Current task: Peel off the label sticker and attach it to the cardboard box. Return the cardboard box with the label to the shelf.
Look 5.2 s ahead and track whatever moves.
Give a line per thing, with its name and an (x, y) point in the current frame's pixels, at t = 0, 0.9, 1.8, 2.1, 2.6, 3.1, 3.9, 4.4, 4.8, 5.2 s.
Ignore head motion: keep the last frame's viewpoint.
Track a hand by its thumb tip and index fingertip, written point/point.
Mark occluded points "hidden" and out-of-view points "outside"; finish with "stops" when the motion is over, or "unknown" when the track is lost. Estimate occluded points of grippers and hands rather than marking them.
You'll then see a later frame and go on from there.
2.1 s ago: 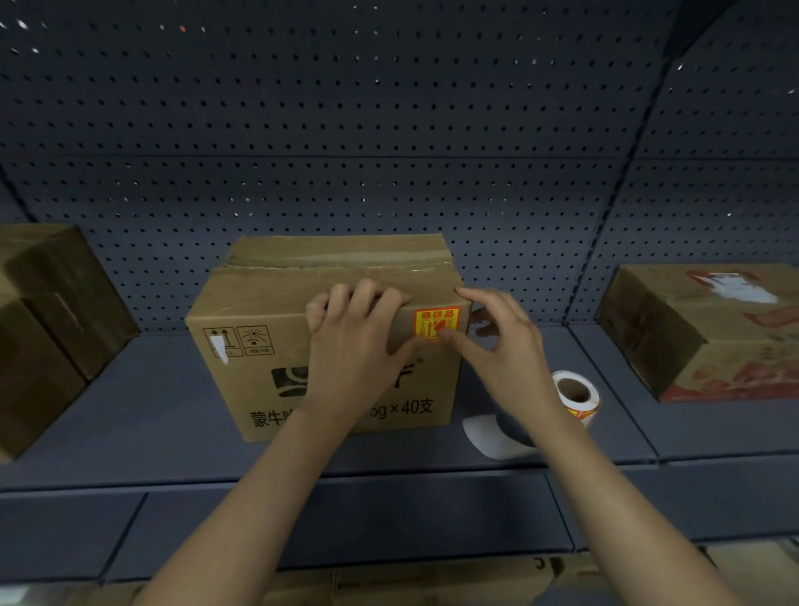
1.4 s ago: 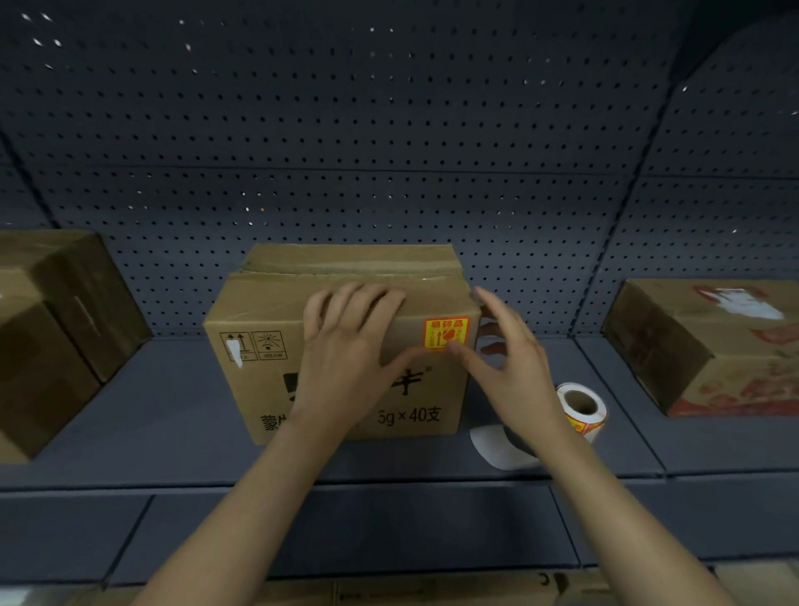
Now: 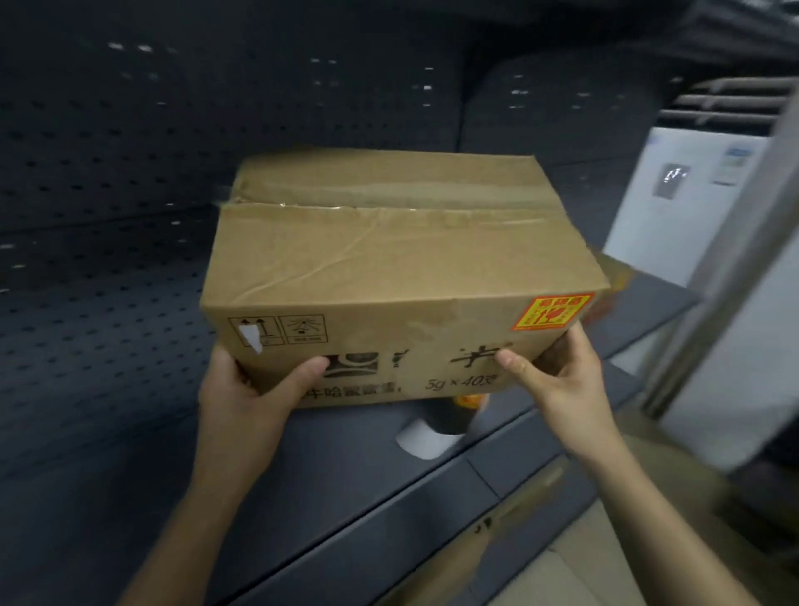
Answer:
large cardboard box with black Chinese print: (399, 281) outside (617, 207) (579, 211) (563, 216) stops
yellow and red fragile sticker: (552, 311) outside (733, 197) (679, 182) (654, 173) stops
left hand: (320, 367)/(280, 319) (779, 357)/(732, 318) (614, 226)/(576, 202) (589, 228)/(561, 208) (591, 217)/(558, 201) (590, 219)/(554, 204) (574, 278)/(542, 268) (547, 488)/(504, 500) outside unknown
right hand: (504, 352)/(521, 310) outside (693, 234)/(702, 207) (653, 218)/(647, 196) (629, 210)/(624, 192) (628, 212)/(623, 194) (625, 251)/(605, 244) (537, 388)/(515, 377) outside outside

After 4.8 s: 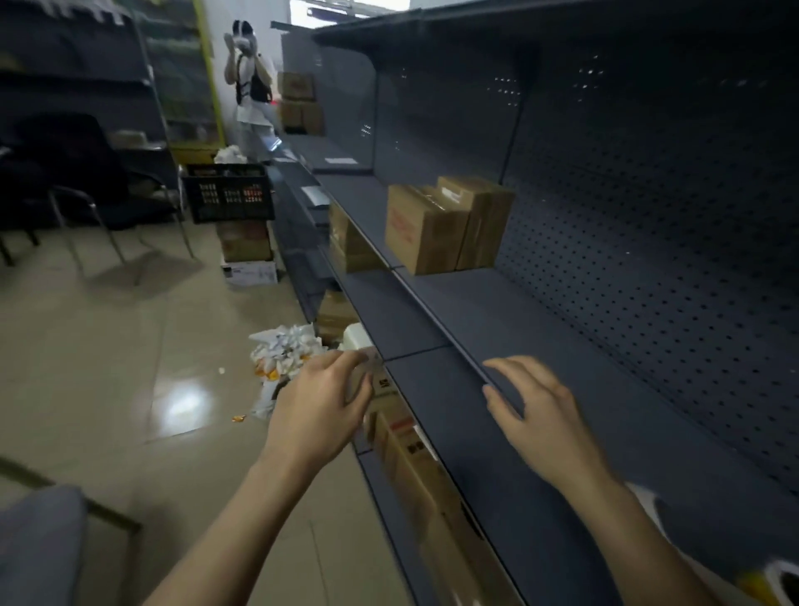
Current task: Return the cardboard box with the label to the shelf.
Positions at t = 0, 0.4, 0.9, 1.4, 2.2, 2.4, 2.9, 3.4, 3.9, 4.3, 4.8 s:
small cardboard box with red MAKEUP print: (426, 229) (426, 229) (426, 229) (426, 229) (426, 229) (419, 226) (427, 217) (487, 258) (572, 342) (594, 344) (600, 340)
left hand: (368, 374)/(370, 361) (300, 322)/(299, 319) (277, 257)/(275, 256) (285, 222)/(286, 220) (393, 177)/(393, 176) (398, 181)/(401, 188) (400, 177)/(395, 198) (455, 209)/(468, 219) (546, 285)/(551, 294) (565, 292)/(576, 305) (570, 301)/(581, 308)
right hand: (489, 387)/(483, 362) (384, 318)/(382, 302) (343, 250)/(340, 240) (338, 225)/(338, 217) (419, 188)/(445, 183) (410, 201)/(448, 192) (416, 202)/(464, 191) (478, 246)/(537, 247) (583, 355)/(649, 349) (612, 363)/(686, 360) (618, 363)/(700, 371)

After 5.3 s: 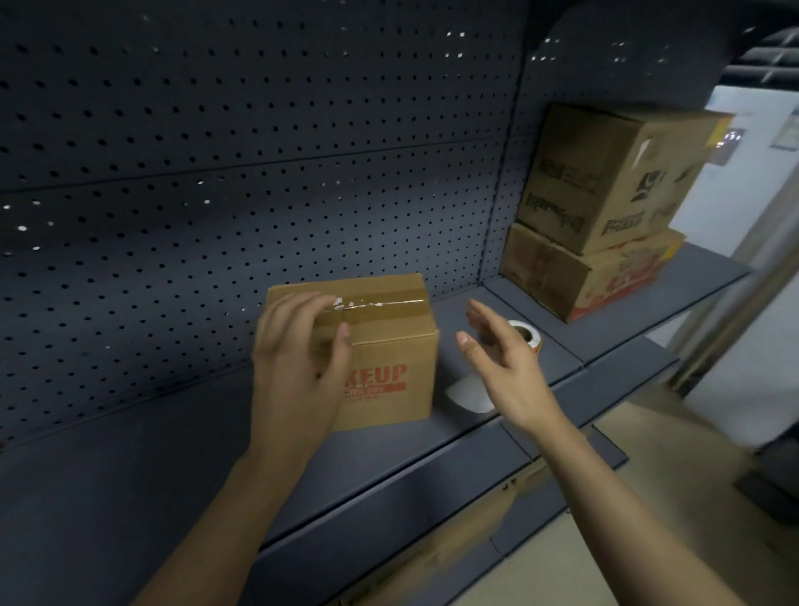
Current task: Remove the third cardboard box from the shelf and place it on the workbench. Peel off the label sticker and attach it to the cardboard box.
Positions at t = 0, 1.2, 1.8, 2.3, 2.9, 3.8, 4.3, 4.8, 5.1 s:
roll of yellow and red label stickers: (524, 339) (519, 346) (521, 356) (519, 356) (519, 359) (521, 359) (528, 362) stops
yellow and red fragile sticker: hidden hidden hidden hidden hidden (585, 383) (535, 360) (508, 368) (484, 371)
left hand: (339, 325)/(335, 303) (511, 385)/(522, 377) (533, 394)/(532, 396) (514, 401)/(527, 389) (513, 402)/(533, 393) (497, 398)/(511, 379) (527, 348)/(537, 356) (488, 362)/(498, 360) (462, 370)/(475, 364)
right hand: (461, 336)/(469, 298) (560, 395)/(550, 382) (525, 388)/(521, 377) (531, 391)/(525, 384) (537, 398)/(529, 392) (613, 394)/(601, 391) (540, 378)/(536, 372) (534, 365)/(534, 353) (501, 366)/(493, 373)

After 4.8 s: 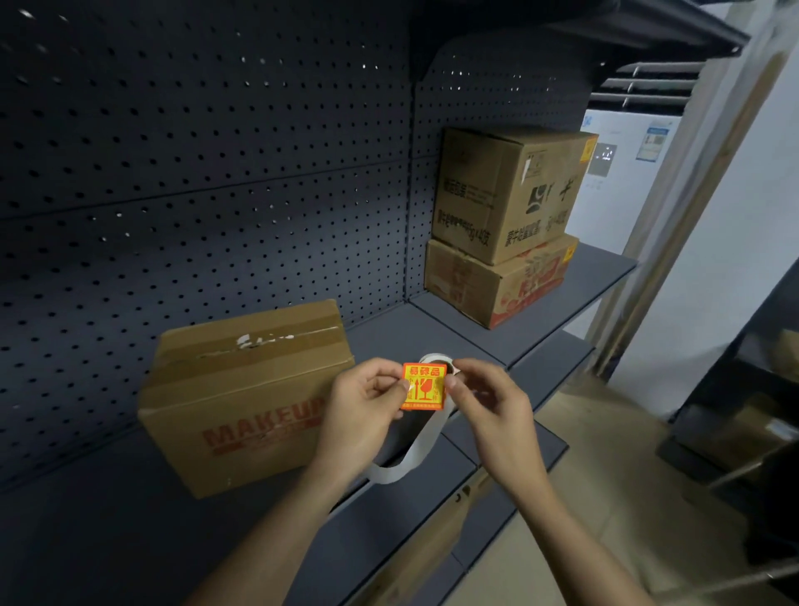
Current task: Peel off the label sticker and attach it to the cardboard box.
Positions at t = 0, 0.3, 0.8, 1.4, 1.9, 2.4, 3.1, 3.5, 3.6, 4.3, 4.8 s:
small cardboard box with red MAKEUP print: (247, 397) (247, 397) (247, 397) (247, 397) (247, 397) (247, 397) (247, 397) (247, 397) (247, 397) (266, 393) (263, 410)
yellow and red fragile sticker: (423, 386) (399, 392) (361, 394) (335, 386) (333, 384) (332, 381) (332, 381) (331, 380) (331, 380) (329, 380) (250, 444)
left hand: (404, 383)/(412, 379) (378, 394)/(388, 387) (311, 382)/(317, 378) (323, 387)/(296, 350) (318, 388)/(296, 357) (325, 379)/(301, 363) (326, 403)/(298, 363) (324, 406)/(298, 366) (324, 406)/(297, 363) (209, 395)/(204, 382) (212, 355)/(172, 351)
right hand: (447, 380)/(445, 368) (417, 385)/(409, 393) (377, 384)/(371, 386) (347, 383)/(344, 382) (345, 381)/(343, 379) (354, 369)/(363, 343) (347, 383)/(346, 352) (347, 383)/(345, 351) (345, 382)/(343, 350) (328, 311)/(330, 297) (292, 381)/(323, 354)

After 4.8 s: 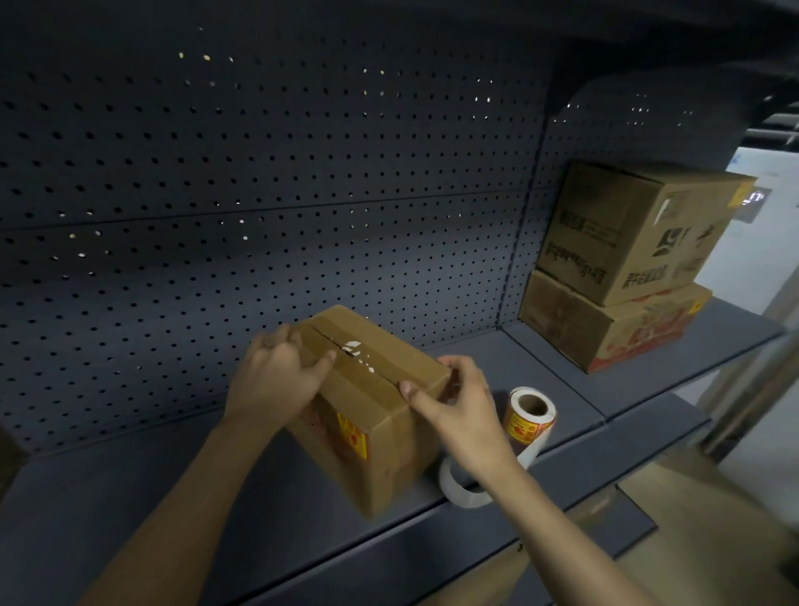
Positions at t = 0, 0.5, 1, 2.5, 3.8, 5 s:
small cardboard box with red MAKEUP print: (365, 406) (360, 405) (347, 405) (364, 396) (366, 389) (366, 389)
left hand: (333, 347)/(299, 338) (349, 365)/(326, 352) (351, 359)/(327, 332) (321, 358)/(342, 341) (554, 432)/(534, 426) (522, 450)/(548, 446)
right hand: (401, 386)/(429, 366) (428, 333)/(415, 335) (394, 382)/(392, 363) (429, 360)/(431, 335) (583, 443)/(573, 433) (561, 447)/(552, 450)

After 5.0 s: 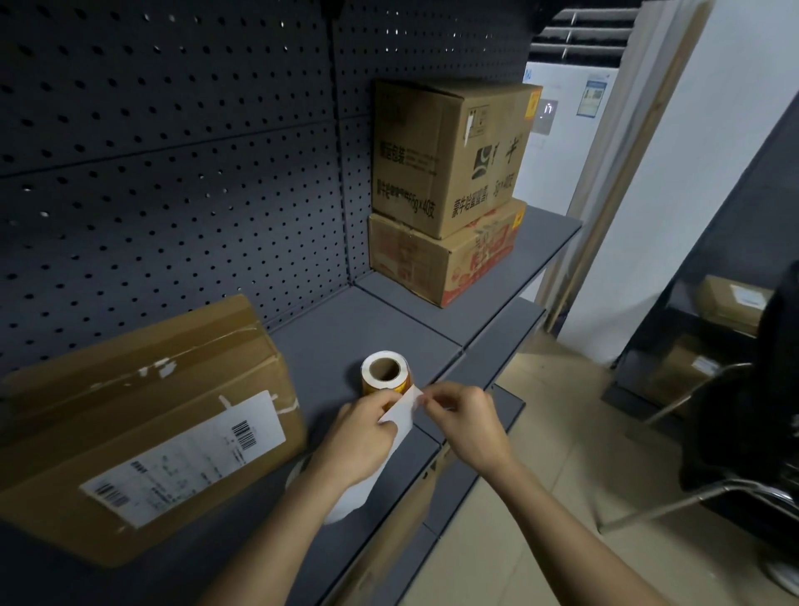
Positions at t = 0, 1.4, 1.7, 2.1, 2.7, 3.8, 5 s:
roll of yellow and red label stickers: (386, 377) (365, 398) stops
yellow and red fragile sticker: hidden (325, 414) (293, 428) (278, 429) (264, 411) (252, 395) (254, 389)
left hand: (384, 418)/(409, 404) (316, 408)/(327, 411) (278, 423)/(289, 426) (259, 427)/(267, 426) (221, 423)/(195, 405) (234, 393)/(196, 380) (242, 407)/(195, 385)
right hand: (423, 399)/(415, 405) (333, 444)/(340, 419) (328, 409)/(325, 395) (301, 416)/(295, 414) (287, 394)/(280, 398) (280, 383)/(280, 378) (273, 388)/(266, 354)

